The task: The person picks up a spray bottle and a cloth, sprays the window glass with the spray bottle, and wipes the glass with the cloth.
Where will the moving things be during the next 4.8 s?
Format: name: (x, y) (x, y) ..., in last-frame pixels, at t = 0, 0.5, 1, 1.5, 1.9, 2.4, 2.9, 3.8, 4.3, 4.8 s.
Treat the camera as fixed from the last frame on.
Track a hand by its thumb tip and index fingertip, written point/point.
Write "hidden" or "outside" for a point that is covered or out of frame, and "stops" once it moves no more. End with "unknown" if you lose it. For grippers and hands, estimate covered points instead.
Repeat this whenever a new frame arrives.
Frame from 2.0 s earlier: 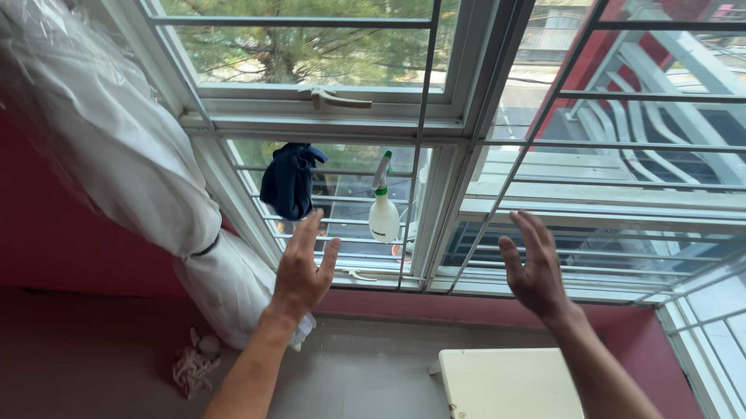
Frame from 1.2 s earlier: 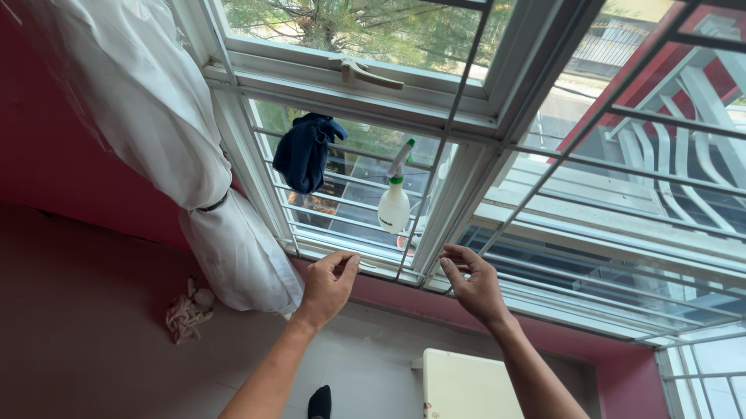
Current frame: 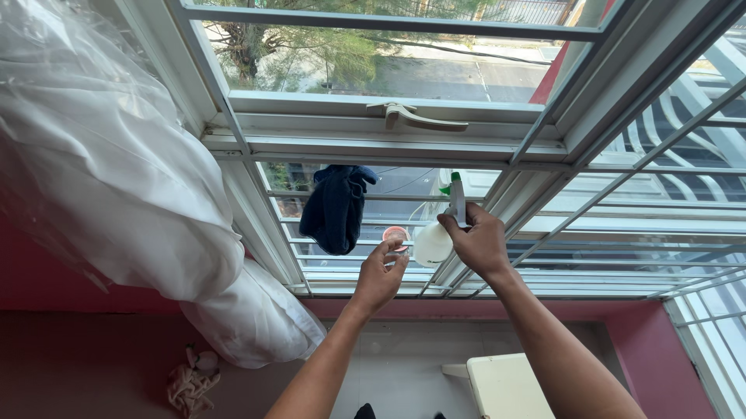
white spray bottle with green trigger: (441, 232) (477, 271) (524, 293) (524, 302) (517, 301) (511, 291) (509, 289) (481, 270) (486, 273) (504, 286)
left hand: (406, 258)/(401, 241) (452, 286)/(451, 262) (491, 288)/(496, 281) (466, 273)/(512, 290) (463, 276)/(504, 291) (488, 289)/(479, 272) (481, 314)/(479, 288) (468, 310)/(439, 257) (475, 318)/(448, 273) (454, 299)/(478, 305)
right hand: (440, 218)/(447, 215) (507, 226)/(491, 214) (529, 223)/(499, 224) (527, 251)/(502, 227) (518, 252)/(504, 232) (510, 245)/(497, 229) (523, 236)/(498, 217) (508, 252)/(491, 240) (513, 250)/(495, 238) (524, 256)/(503, 237)

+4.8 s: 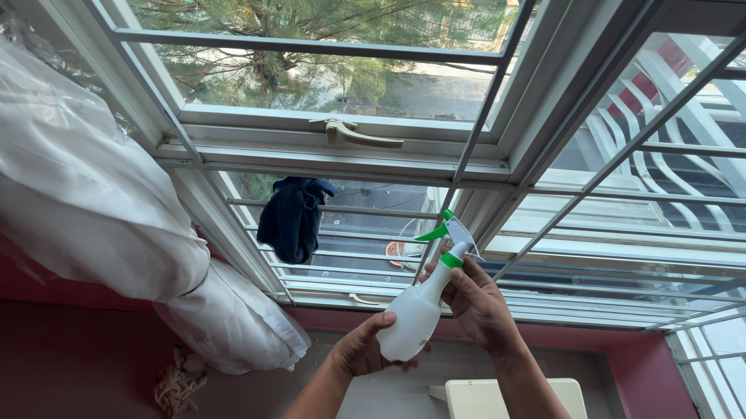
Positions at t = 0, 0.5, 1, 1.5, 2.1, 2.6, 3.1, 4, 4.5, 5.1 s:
white spray bottle with green trigger: (422, 303) (425, 300) (424, 309) (472, 324) (548, 360) (530, 353) (471, 317) (563, 330) (678, 290) (705, 257)
left hand: (389, 314)/(422, 321) (413, 312)/(427, 309) (396, 302)/(454, 337) (496, 367)/(474, 325) outside/(547, 362) (524, 388)/(513, 346) (425, 297)/(449, 311) (552, 357)/(553, 313) (594, 298)/(594, 290) (580, 294)/(581, 288)
right hand: (458, 272)/(442, 253) (458, 279)/(453, 254) (461, 316)/(449, 293) (521, 309)/(505, 286) (663, 318)/(622, 322) (642, 323)/(586, 311) (498, 301)/(487, 279) (623, 332)/(612, 309) outside/(745, 281) outside

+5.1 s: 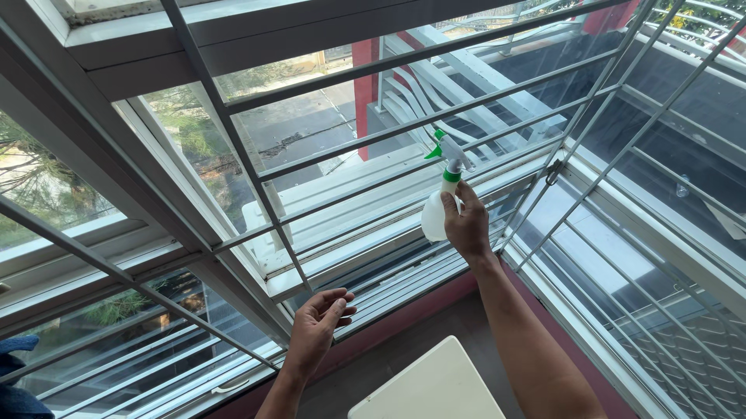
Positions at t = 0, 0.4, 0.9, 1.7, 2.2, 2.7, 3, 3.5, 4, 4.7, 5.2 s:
dark blue cloth: (14, 375) (14, 375) (14, 375) (14, 375) (34, 376) (95, 413) (138, 415) outside outside outside outside
left hand: (342, 302)/(347, 292) (312, 318)/(318, 309) (197, 370)/(209, 357) outside outside outside outside outside outside outside outside
right hand: (443, 195)/(449, 180) (441, 241)/(457, 219) (312, 319)/(316, 296) (17, 410)/(35, 378) outside/(16, 397) outside (138, 393)/(134, 408) (274, 357)/(279, 375) outside outside outside

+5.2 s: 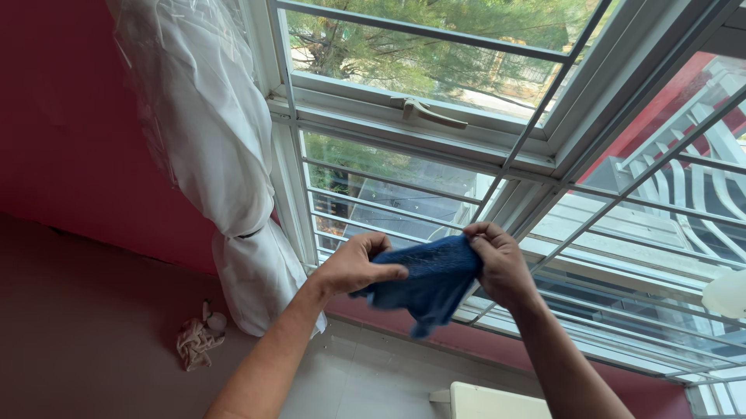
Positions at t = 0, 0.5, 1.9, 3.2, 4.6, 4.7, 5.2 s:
dark blue cloth: (429, 279) (423, 275) (421, 282) (423, 311) (434, 270) (433, 264) (437, 255)
left hand: (403, 273)/(387, 266) (380, 234)/(388, 245) (379, 243)/(363, 218) (382, 271)/(386, 266) (368, 213)/(368, 207) (367, 210)/(368, 202) (369, 218)/(368, 209)
right hand: (474, 235)/(464, 235) (520, 225)/(518, 216) (485, 237)/(470, 245) (473, 274)/(464, 275) (517, 234)/(515, 230) (519, 234)/(514, 228) (522, 241)/(517, 234)

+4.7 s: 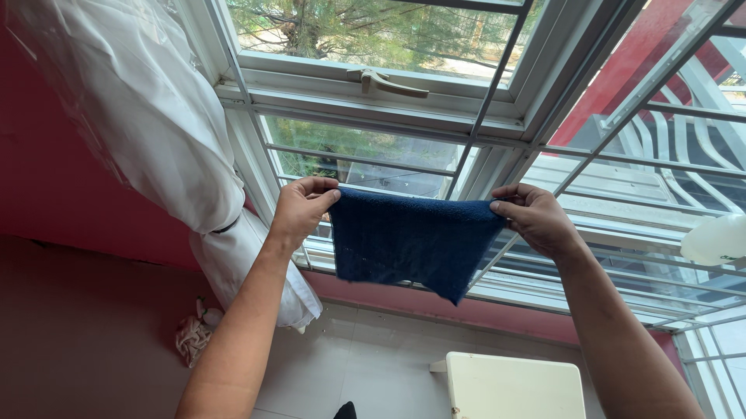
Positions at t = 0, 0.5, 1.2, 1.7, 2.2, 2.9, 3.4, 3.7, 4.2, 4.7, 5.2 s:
dark blue cloth: (411, 242) (414, 232) (404, 251) (397, 271) (408, 279) (442, 243) (467, 271) (469, 266) (502, 280) (542, 292) (539, 269)
left hand: (338, 193)/(339, 185) (340, 201)/(338, 192) (360, 203)/(355, 204) (412, 218)/(416, 219) (420, 236)/(425, 226) (403, 222)/(406, 213) (451, 246)/(454, 237) (456, 251)/(453, 243) (493, 281)/(485, 246) (535, 296)/(511, 254) (520, 246)/(522, 250)
right hand: (497, 202)/(492, 196) (501, 210)/(496, 203) (475, 211)/(473, 206) (418, 232)/(412, 226) (429, 239)/(435, 239) (466, 248)/(471, 239) (503, 225)/(520, 196) (504, 261)/(512, 227) (521, 292)/(521, 255) (559, 281)/(560, 274) (594, 267)/(564, 254)

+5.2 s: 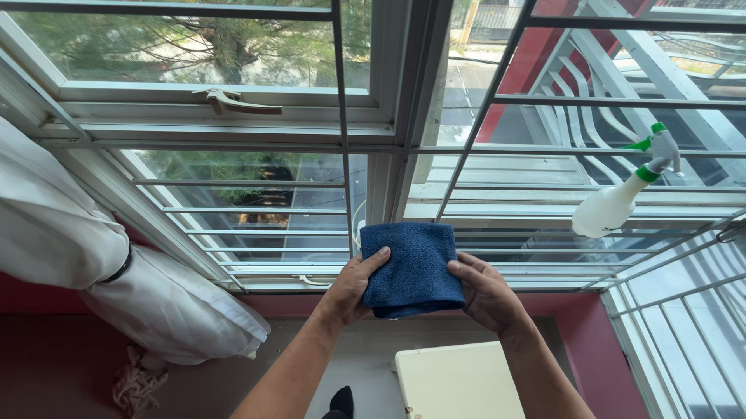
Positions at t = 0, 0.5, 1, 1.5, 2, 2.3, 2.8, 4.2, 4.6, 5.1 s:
white spray bottle with green trigger: (618, 201) (618, 201) (618, 201) (618, 201) (618, 201) (618, 201) (618, 201) (618, 200) (607, 222) (560, 232)
dark blue cloth: (410, 269) (362, 241) (364, 241) (409, 218) (463, 195) (511, 175) (564, 139) (569, 178) (560, 191) (489, 199)
left hand: (387, 250)/(399, 251) (324, 223)/(375, 231) (346, 226)/(361, 224) (394, 204)/(402, 209) (451, 183)/(454, 191) (496, 168)/(501, 172) (542, 151)/(549, 126) (561, 169)/(556, 168) (550, 181)/(547, 180) (476, 200)/(471, 187)
right hand: (454, 260)/(436, 249) (360, 276)/(353, 256) (386, 238)/(403, 211) (433, 218)/(433, 209) (499, 194)/(496, 185) (547, 181)/(544, 172) (628, 161)/(677, 154) (643, 173)/(641, 168) (642, 179)/(629, 171) (578, 186)/(557, 174)

